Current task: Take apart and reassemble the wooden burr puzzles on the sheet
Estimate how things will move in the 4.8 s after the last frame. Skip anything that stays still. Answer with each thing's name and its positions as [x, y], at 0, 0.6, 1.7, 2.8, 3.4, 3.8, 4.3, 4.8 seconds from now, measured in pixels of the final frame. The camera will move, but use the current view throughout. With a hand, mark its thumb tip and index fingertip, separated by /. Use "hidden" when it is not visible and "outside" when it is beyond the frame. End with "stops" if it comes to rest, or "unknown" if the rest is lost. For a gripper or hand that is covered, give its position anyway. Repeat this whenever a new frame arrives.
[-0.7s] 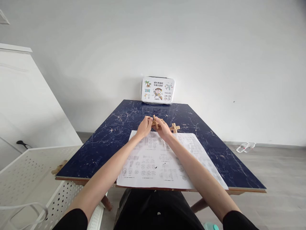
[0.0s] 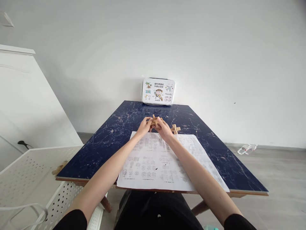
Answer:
flat slotted wooden puzzle piece: [154, 123] [154, 122] [155, 123] [158, 130] [159, 136] [155, 133] [153, 138] [154, 137]
left hand: [153, 118]/[153, 120] [152, 118]/[151, 119] [153, 118]/[152, 120] [153, 122]/[154, 123] [157, 135]/[157, 136] [153, 132]/[153, 134] [152, 146]/[156, 132] [153, 148]/[158, 133]

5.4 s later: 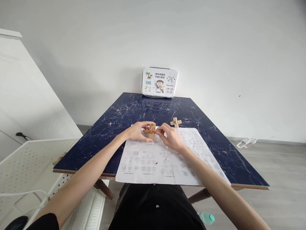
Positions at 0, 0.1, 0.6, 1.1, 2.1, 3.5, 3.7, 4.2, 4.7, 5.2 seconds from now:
left hand: [151, 141]/[157, 125] [151, 141]/[156, 126] [153, 139]/[157, 129] [156, 130]/[158, 128] [156, 137]/[158, 127] [155, 139]/[158, 127] [156, 139]/[159, 127] [158, 140]/[161, 126] stops
right hand: [157, 133]/[156, 133] [157, 133]/[156, 133] [158, 131]/[159, 133] [157, 131]/[158, 133] [158, 132]/[159, 133] [158, 131]/[159, 132] [158, 130]/[159, 132] [159, 131]/[159, 132] [157, 128]/[160, 133] [157, 129]/[162, 136]

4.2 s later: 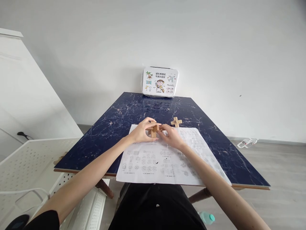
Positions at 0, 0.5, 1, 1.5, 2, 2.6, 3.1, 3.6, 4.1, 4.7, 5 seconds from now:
left hand: [158, 139]/[161, 125] [158, 141]/[160, 121] [158, 141]/[160, 123] [159, 143]/[161, 123] [160, 144]/[161, 122] [161, 142]/[161, 124] [159, 142]/[161, 124] [159, 144]/[161, 125] stops
right hand: [159, 131]/[159, 131] [158, 128]/[161, 132] [157, 128]/[162, 135] [158, 129]/[163, 135] [158, 129]/[162, 136] [158, 129]/[164, 135] [158, 128]/[161, 135] [158, 129]/[165, 137] [160, 127]/[161, 129] [158, 130]/[158, 131] [158, 130]/[158, 130]

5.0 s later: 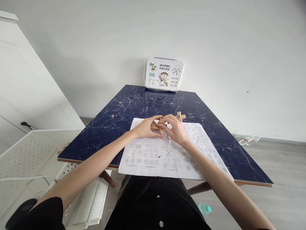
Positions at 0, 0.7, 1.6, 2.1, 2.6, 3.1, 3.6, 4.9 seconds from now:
flat slotted wooden puzzle piece: [156, 127] [158, 124] [157, 119] [159, 122] [158, 121] [158, 120] [152, 117] [151, 119]
flat slotted wooden puzzle piece: hidden hidden [162, 117] [166, 122] [169, 119] [174, 118] [169, 121] [163, 124]
left hand: [163, 138]/[164, 116] [159, 121]/[153, 124] [157, 115]/[156, 119] [161, 119]/[159, 123] [159, 118]/[158, 123] [159, 118]/[158, 123] [150, 115]/[149, 113] [165, 137]/[169, 131]
right hand: [160, 124]/[160, 124] [163, 120]/[163, 121] [170, 115]/[165, 118] [164, 119]/[164, 122] [171, 116]/[163, 118] [176, 113]/[171, 115] [166, 120]/[168, 119] [168, 123]/[166, 121]

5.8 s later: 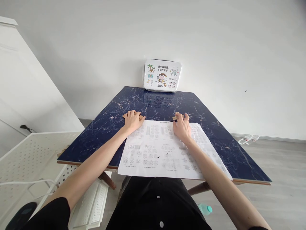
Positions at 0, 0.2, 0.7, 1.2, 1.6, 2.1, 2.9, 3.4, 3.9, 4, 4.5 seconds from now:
pale wooden cross burr puzzle: [178, 117] [177, 117] [160, 121] [158, 123] [157, 124] [158, 125] [159, 120] [158, 121] [157, 120] [157, 120] [157, 122]
left hand: [145, 117]/[141, 114] [145, 117]/[141, 113] [159, 121]/[160, 124] [159, 122]/[158, 122] [160, 129]/[160, 120] [160, 131]/[159, 121] [159, 127]/[159, 115] [160, 127]/[160, 118] [160, 126]/[160, 117] [161, 126]/[161, 118] [162, 130]/[161, 118]
right hand: [175, 122]/[176, 115] [175, 120]/[174, 117] [162, 121]/[163, 120] [160, 124]/[161, 125] [160, 126]/[161, 126] [160, 126]/[160, 126] [161, 124]/[161, 123] [161, 124]/[161, 126] [162, 123]/[160, 122] stops

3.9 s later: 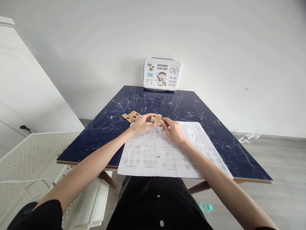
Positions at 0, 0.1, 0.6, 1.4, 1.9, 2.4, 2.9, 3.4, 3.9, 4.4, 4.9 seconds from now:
left hand: [160, 125]/[160, 117] [160, 125]/[160, 117] [162, 130]/[160, 117] [159, 124]/[158, 120] [161, 127]/[160, 119] [159, 122]/[159, 121] [160, 124]/[160, 117] [160, 121]/[160, 123] [159, 116]/[162, 125] [159, 118]/[160, 123] [162, 130]/[160, 117]

